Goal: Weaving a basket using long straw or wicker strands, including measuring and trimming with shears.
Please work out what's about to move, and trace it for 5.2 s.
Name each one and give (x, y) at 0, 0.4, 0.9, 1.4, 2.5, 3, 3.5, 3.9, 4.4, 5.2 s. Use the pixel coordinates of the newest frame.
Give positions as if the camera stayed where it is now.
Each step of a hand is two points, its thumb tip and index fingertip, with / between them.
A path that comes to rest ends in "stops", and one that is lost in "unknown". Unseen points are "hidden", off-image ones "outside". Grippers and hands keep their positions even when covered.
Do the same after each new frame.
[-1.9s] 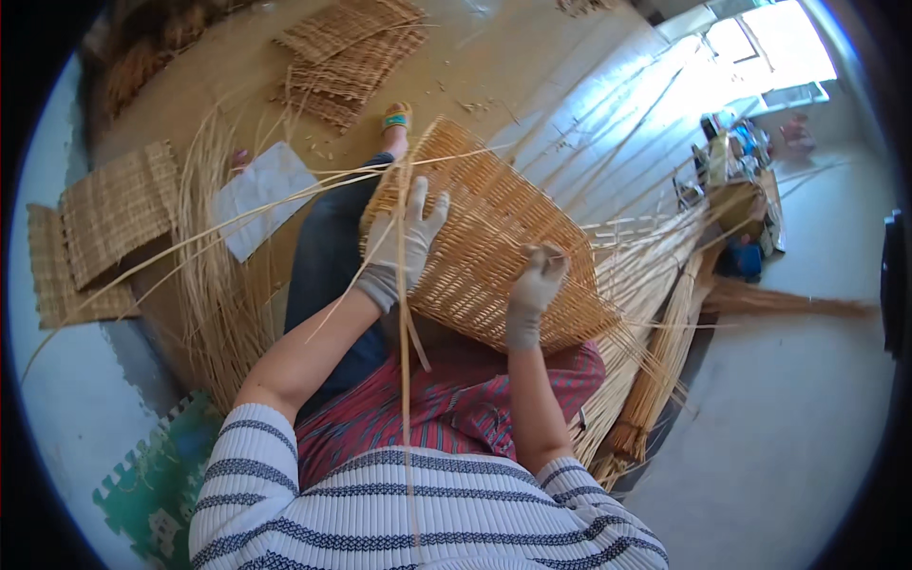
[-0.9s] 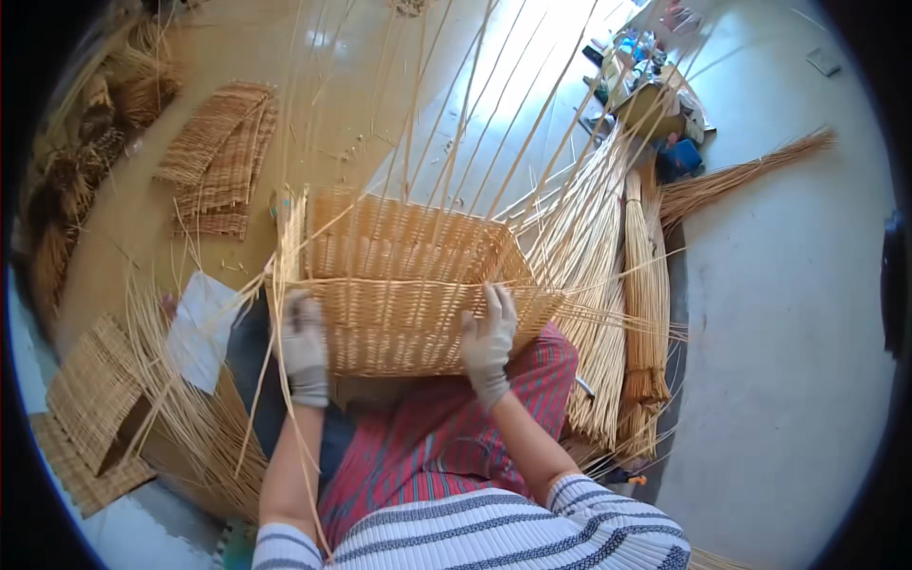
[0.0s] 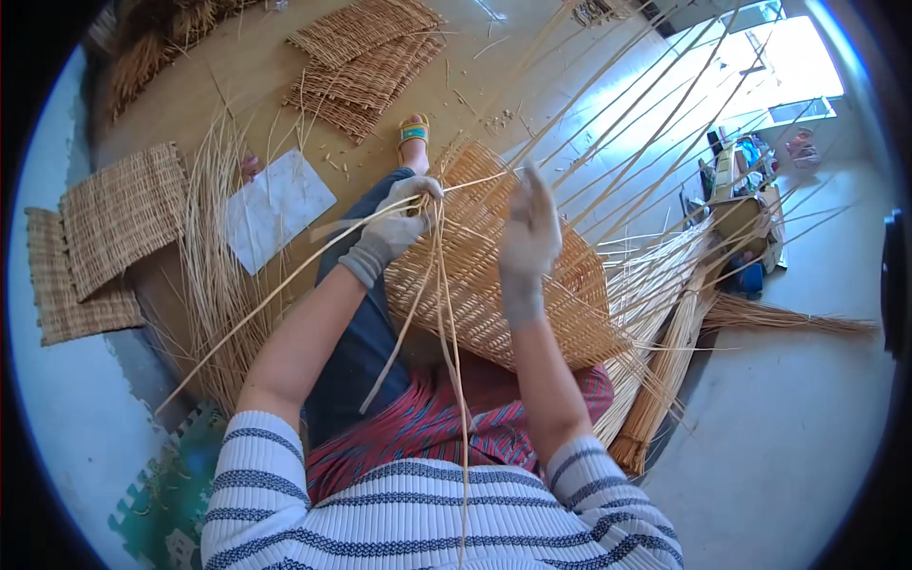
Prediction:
woven wicker basket: (499, 268) (508, 271) (512, 269) (520, 275) (520, 279) (522, 272) (521, 271) (501, 265) (502, 277) (510, 268)
left hand: (438, 215)/(438, 198) (432, 195)/(424, 183) (474, 272)/(501, 241) (510, 295)/(552, 275) (399, 220)/(406, 200) (422, 246)/(434, 225) (465, 265)/(498, 233) (509, 285)/(537, 259) (427, 205)/(416, 188) (456, 237)/(444, 202)
right hand: (518, 194)/(531, 172) (542, 277)/(547, 268) (577, 250)/(615, 232) (592, 329)/(613, 313) (539, 182)/(532, 157) (529, 258)/(517, 250) (582, 263)/(596, 248) (582, 300)/(602, 286) (377, 255)/(365, 231) (544, 261)/(539, 257)

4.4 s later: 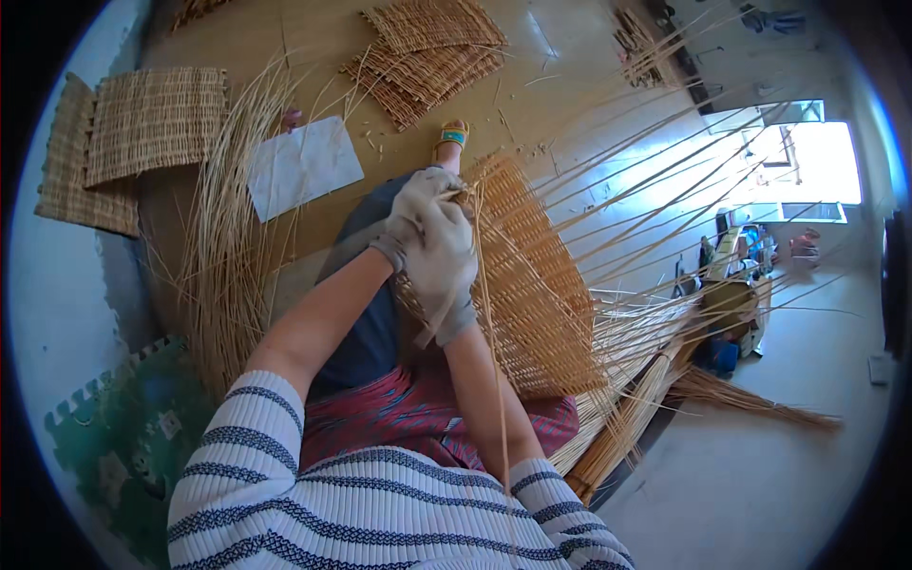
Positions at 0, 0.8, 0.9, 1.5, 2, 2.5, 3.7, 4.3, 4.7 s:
left hand: (458, 203)/(453, 185) (476, 240)/(476, 204) (492, 267)/(510, 236) (458, 213)/(463, 200) (437, 208)/(443, 199) (476, 173)/(475, 169) (464, 241)/(508, 227) (463, 202)/(469, 180) (473, 203)/(467, 189)
right hand: (410, 230)/(407, 204) (551, 283)/(547, 279) (561, 281)/(563, 273) (448, 303)/(446, 286) (420, 274)/(418, 252) (527, 159)/(569, 130) (548, 296)/(575, 274) (428, 223)/(427, 204) (541, 221)/(545, 213)

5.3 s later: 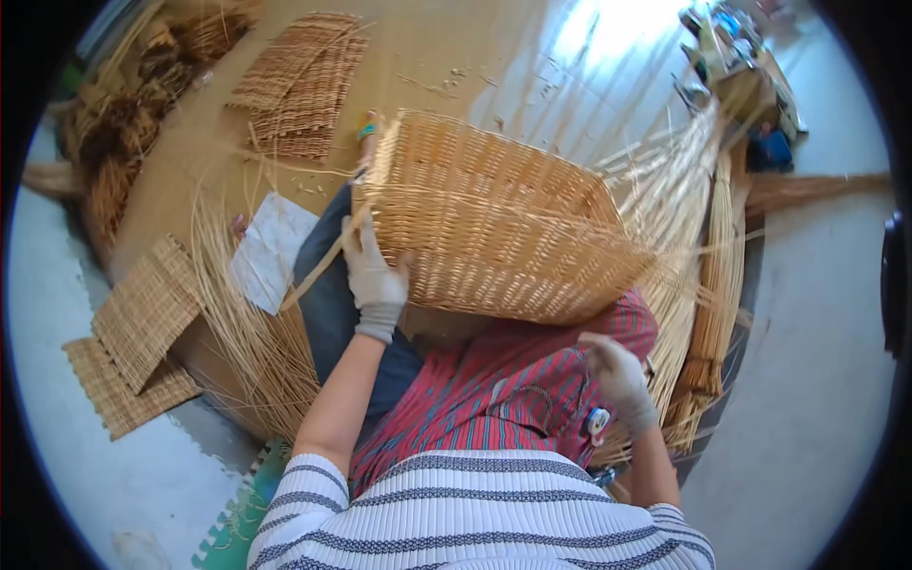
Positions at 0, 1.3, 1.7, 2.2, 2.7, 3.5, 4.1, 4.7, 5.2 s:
small blue tape measure: (596, 420) (548, 374) (508, 338) (534, 294) (515, 322) (515, 318) (533, 303) (539, 251) (543, 203)
red-handled pruning shears: hidden (643, 360) (643, 360) (623, 347) (639, 350) (640, 350) (646, 357) (637, 339) (593, 312)
left hand: (404, 246)/(358, 203) (586, 394)/(576, 346) (538, 316)/(533, 330) (547, 256)/(551, 270) (523, 292)/(523, 290) (520, 286)/(527, 290) (548, 278)/(550, 285) (550, 287)/(549, 275) (568, 200)/(560, 188)
right hand: (587, 367)/(582, 339) (555, 389)/(561, 373) (653, 320)/(664, 308) (611, 361)/(644, 343) (623, 356)/(639, 348) (616, 353)/(618, 337) (628, 360)/(619, 343) (607, 348)/(612, 332) (574, 330)/(574, 315)

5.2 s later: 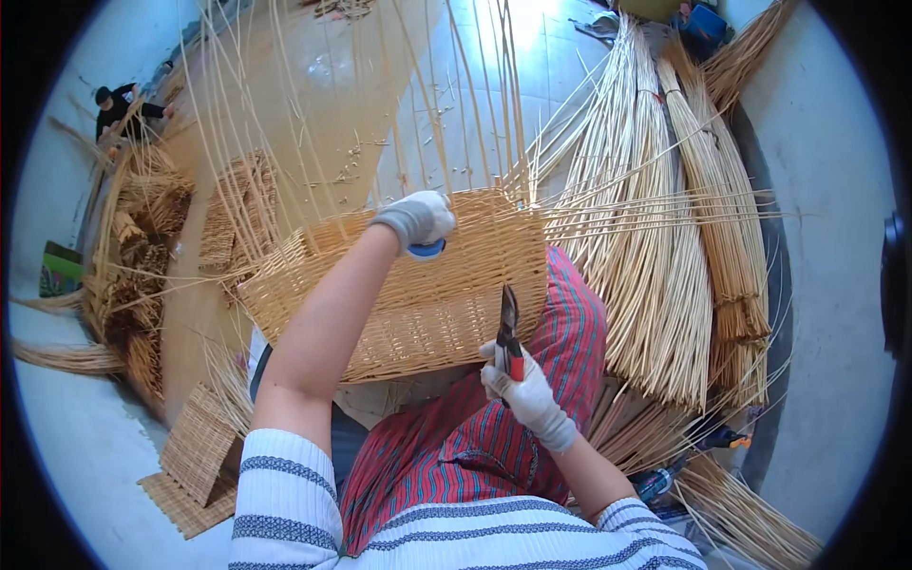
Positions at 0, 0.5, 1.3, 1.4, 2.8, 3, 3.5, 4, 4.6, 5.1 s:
small blue tape measure: (426, 248) (449, 281) hidden hidden hidden hidden hidden hidden hidden hidden
red-handled pruning shears: (509, 339) (517, 340) (504, 260) (503, 261) (506, 189) (420, 129) (569, 255) (422, 150) (549, 277) (424, 288)
left hand: (444, 233)/(437, 223) (453, 227)/(456, 213) (454, 232)/(451, 195) (452, 231)/(449, 195) (436, 262)/(416, 215) (439, 269)/(422, 217) (437, 277)/(440, 236) (391, 262)/(385, 219) (358, 254)/(350, 223) (353, 250)/(349, 241)
right hand: (484, 370)/(485, 352) (493, 367)/(489, 351) (490, 274)/(485, 288) (489, 274)/(485, 288) (487, 213)/(489, 201) (438, 152)/(441, 122) (541, 278)/(551, 246) (426, 189)/(429, 155) (522, 296)/(528, 266) (410, 303)/(421, 306)

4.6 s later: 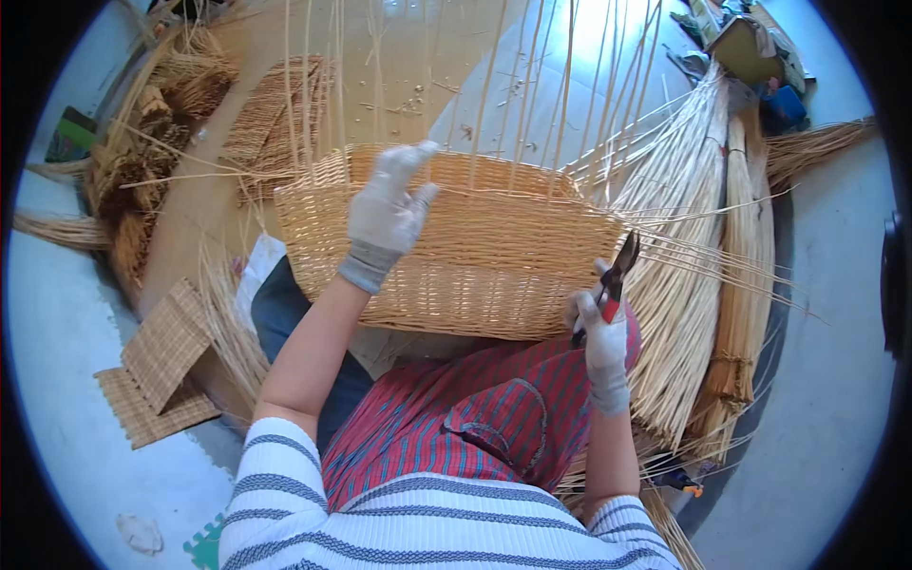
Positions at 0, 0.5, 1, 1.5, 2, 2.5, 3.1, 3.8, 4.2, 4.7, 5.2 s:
woven wicker basket: (449, 245) (442, 241) (442, 241) (432, 235) (429, 234) (419, 230) (435, 242) (454, 240) (465, 239) stops
red-handled pruning shears: (614, 282) (490, 250) (492, 250) (456, 240) (454, 255) (427, 227) (436, 216) (578, 249) (591, 273) (615, 268) (620, 293)
left hand: (434, 192)/(438, 157) (426, 186)/(426, 175) (449, 179)/(444, 167) (390, 190)/(387, 174) (413, 178)/(415, 165) (369, 190)/(367, 177) (385, 218)/(381, 176) (552, 206)/(550, 193) (552, 197)/(550, 189) (581, 207)/(586, 204) (592, 270)/(596, 228)
right hand: (579, 290)/(589, 263) (470, 260)/(474, 266) (472, 263)/(477, 270) (435, 255)/(447, 258) (433, 272)/(442, 274) (407, 249)/(419, 246) (425, 242)/(429, 205) (564, 250)/(559, 258) (578, 273)/(569, 281) (599, 264)/(588, 276) (588, 297)/(583, 287)

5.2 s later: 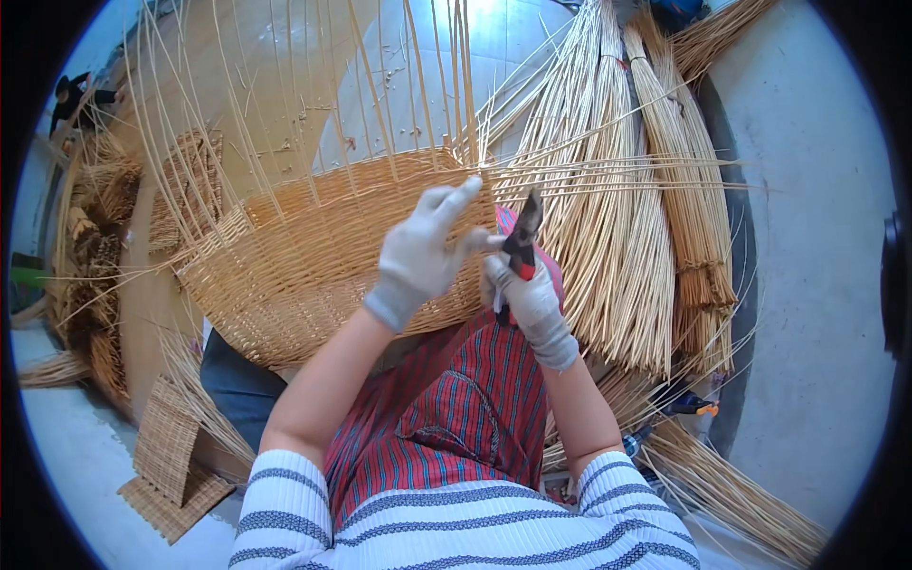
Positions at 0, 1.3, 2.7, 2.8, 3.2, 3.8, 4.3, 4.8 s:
woven wicker basket: (339, 256) (342, 225) stops
small blue tape measure: hidden (478, 316) (450, 335) (446, 329) (449, 355) (417, 334) (421, 337) (377, 347)
red-handled pruning shears: (522, 245) (485, 150) (490, 146) (488, 144) (490, 144) (494, 145) (500, 153) (504, 160)
left hand: (474, 235)/(463, 190) (459, 279)/(471, 278) (431, 291)/(446, 295) (429, 288)/(440, 288) (438, 310)/(450, 313) (399, 297)/(409, 299) (404, 298)/(413, 299) (353, 312)/(370, 316)
right hand: (485, 263)/(481, 254) (466, 170)/(467, 173) (466, 165)/(473, 163) (465, 162)/(471, 161) (466, 162)/(474, 165) (469, 162)/(477, 165) (473, 166)/(479, 166) (479, 171)/(484, 166)

